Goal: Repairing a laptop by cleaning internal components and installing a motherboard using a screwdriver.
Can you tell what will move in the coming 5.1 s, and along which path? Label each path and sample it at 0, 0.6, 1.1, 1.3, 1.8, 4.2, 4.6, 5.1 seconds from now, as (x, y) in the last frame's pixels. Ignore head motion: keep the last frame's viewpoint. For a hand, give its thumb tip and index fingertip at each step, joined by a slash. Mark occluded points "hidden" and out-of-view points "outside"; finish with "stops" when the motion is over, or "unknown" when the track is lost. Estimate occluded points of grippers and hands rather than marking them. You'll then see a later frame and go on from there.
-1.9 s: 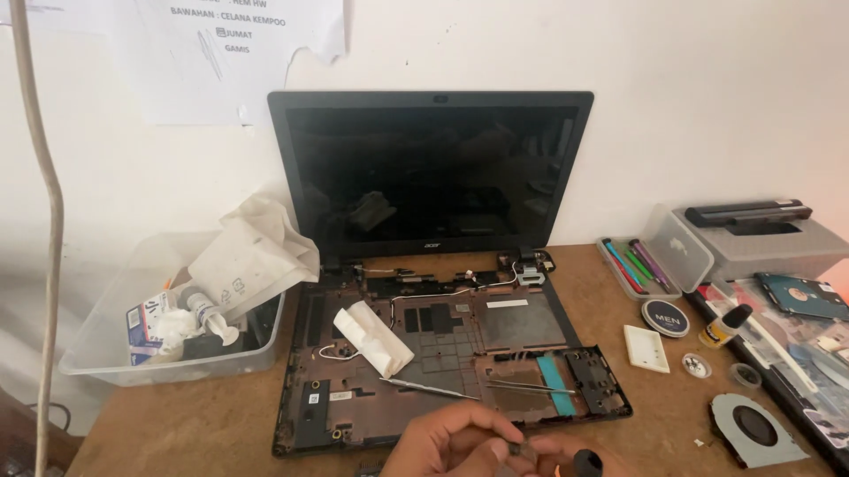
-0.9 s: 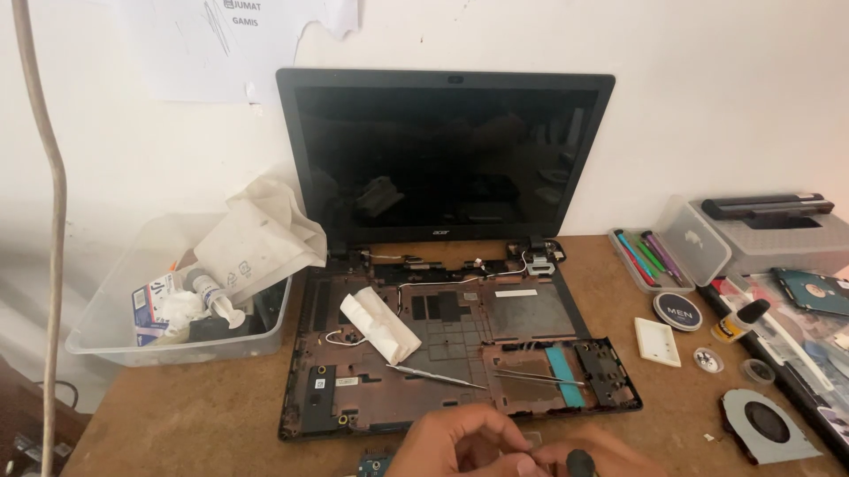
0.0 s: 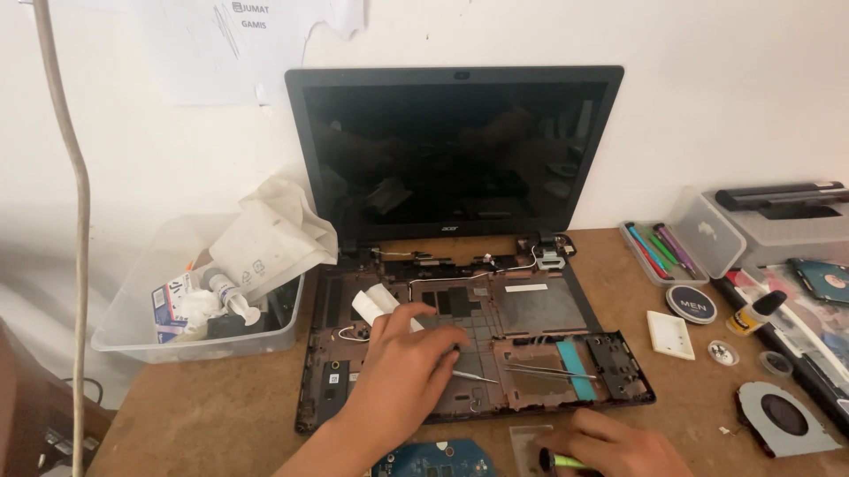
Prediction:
green precision screwdriver: (564, 461) (573, 457) (576, 449) (626, 408) (613, 406) hidden (517, 458) (517, 453)
left hand: (452, 357)/(464, 346) (459, 365)/(471, 348) (457, 362)/(467, 345) (457, 362)/(470, 346) (443, 399)/(449, 380) (471, 476)/outside outside outside
right hand: (553, 459)/(537, 444) (562, 458)/(555, 457) (566, 449)/(568, 449) (605, 416)/(574, 419) (609, 396)/(616, 370) outside/(528, 428) outside/(508, 401) outside/(543, 415)

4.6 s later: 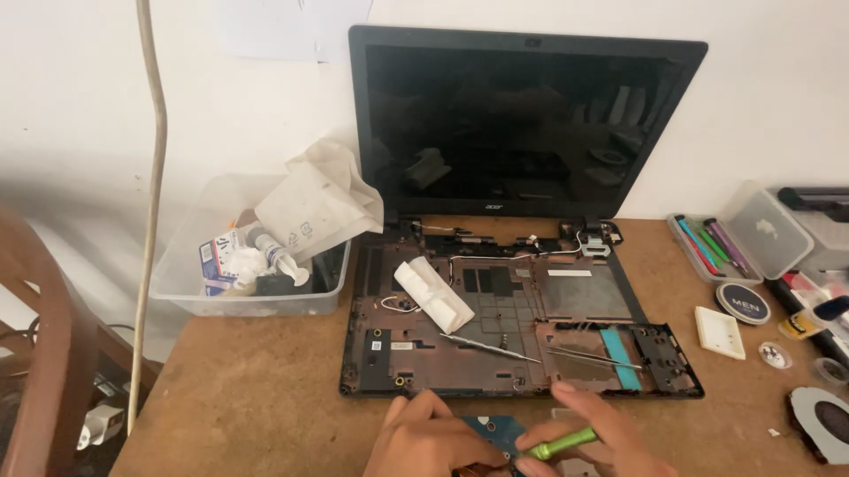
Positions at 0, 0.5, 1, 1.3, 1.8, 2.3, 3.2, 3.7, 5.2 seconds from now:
green precision screwdriver: (560, 444) (570, 439) (563, 420) (555, 423) (546, 431) (531, 440) (522, 449) (523, 449) (529, 449)
left hand: (515, 461)/(507, 466) (513, 461)/(512, 460) (466, 450)/(468, 446) (467, 464)/(465, 450) (462, 457)/(461, 453) (460, 468)/(465, 461) outside/(468, 472) outside/(466, 475) outside
right hand: (543, 464)/(552, 387) (525, 460)/(601, 404) (538, 451)/(595, 389) (538, 456)/(582, 385) (533, 457)/(570, 391) outside/(543, 404) (513, 467)/(510, 437) (516, 473)/(512, 436) (521, 468)/(517, 417)

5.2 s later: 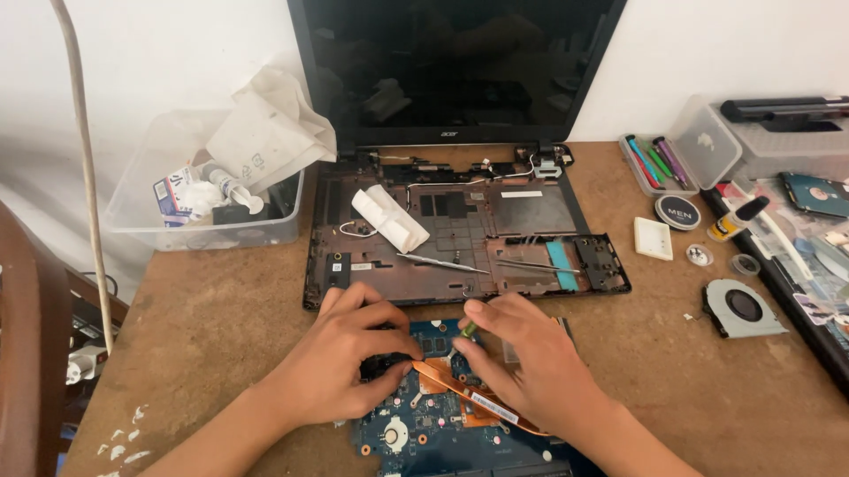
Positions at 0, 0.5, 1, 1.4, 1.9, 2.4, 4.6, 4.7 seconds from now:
green precision screwdriver: (468, 330) (470, 327) (469, 328) (472, 315) (470, 314) (474, 319) (510, 316) (511, 321)
left hand: (410, 368)/(420, 365) (411, 367)/(419, 362) (408, 371)/(417, 368) (416, 364)/(423, 364) (416, 364)/(427, 362) (416, 361)/(428, 360) (418, 346)/(425, 352) (365, 314)/(341, 361)
right hand: (463, 347)/(456, 304) (472, 348)/(472, 302) (465, 346)/(463, 293) (470, 337)/(466, 278) (462, 337)/(461, 279) (462, 338)/(462, 280) (502, 328)/(531, 265) (499, 333)/(528, 271)

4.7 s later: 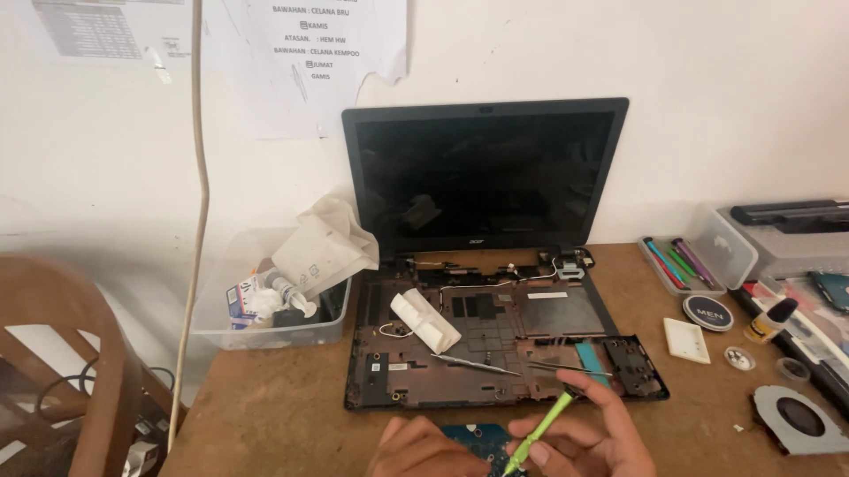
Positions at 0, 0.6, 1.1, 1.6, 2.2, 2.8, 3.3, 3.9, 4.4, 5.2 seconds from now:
green precision screwdriver: (541, 427) (543, 430) (546, 441) (533, 466) outside (512, 461) (482, 476) outside outside outside
left hand: (401, 416)/(378, 464) (404, 422)/(377, 473) outside outside outside outside outside outside outside outside
right hand: (530, 439)/(555, 375) (536, 444)/(563, 380) (533, 459)/(568, 392) outside/(549, 424) (562, 439)/(511, 458) (516, 471)/(508, 436) outside/(487, 438) outside/(463, 444) outside/(447, 446) outside/(442, 447)

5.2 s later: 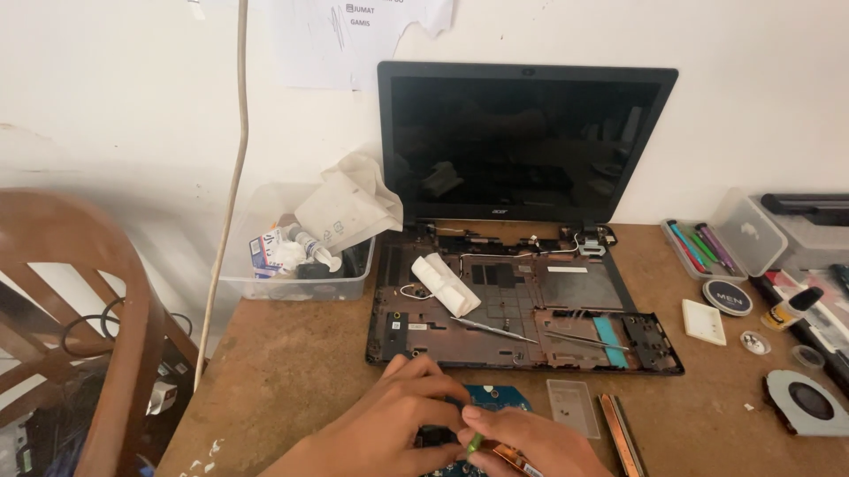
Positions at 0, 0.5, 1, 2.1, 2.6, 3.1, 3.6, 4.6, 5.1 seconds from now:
green precision screwdriver: (475, 443) (487, 433) (482, 442) (473, 448) (480, 435) (470, 456) (512, 421) (589, 357) (588, 356)
right hand: (477, 464)/(466, 400) (472, 448)/(478, 389) (468, 452)/(466, 395) (474, 459)/(459, 408) (462, 450)/(477, 414) (466, 472)/(451, 408) (469, 465)/(468, 426) (575, 382)/(581, 314) (574, 382)/(581, 314)

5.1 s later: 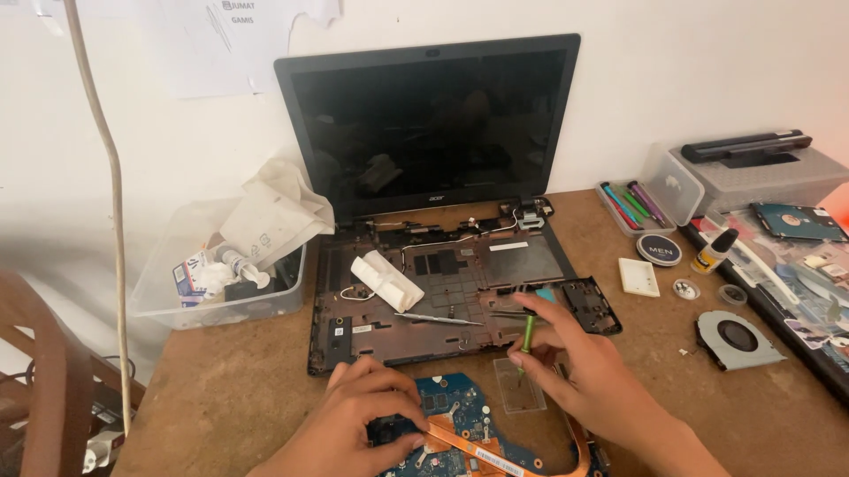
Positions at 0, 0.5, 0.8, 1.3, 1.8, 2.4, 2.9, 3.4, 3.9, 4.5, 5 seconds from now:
green precision screwdriver: (528, 334) (505, 375) (498, 387) (494, 386) (500, 393) (467, 432) (475, 424) (476, 428) (466, 441) (462, 451) (461, 458)
left hand: (428, 436)/(429, 432) (446, 462)/(453, 421) (451, 448)/(457, 438) (459, 449)/(452, 444) (455, 435)/(451, 437) (457, 456)/(459, 451) (456, 465)/(460, 450) (459, 464)/(461, 457) (471, 466)/(458, 461) (467, 464)/(457, 464) (465, 472)/(462, 461)
right hand: (518, 361)/(517, 293) (483, 389)/(508, 309) (477, 394)/(505, 317) (476, 393)/(505, 317) (486, 412)/(522, 336) (474, 451)/(461, 387) (478, 442)/(470, 377) (471, 453)/(463, 381) (465, 458)/(443, 403) (467, 463)/(438, 417) (466, 465)/(441, 427)

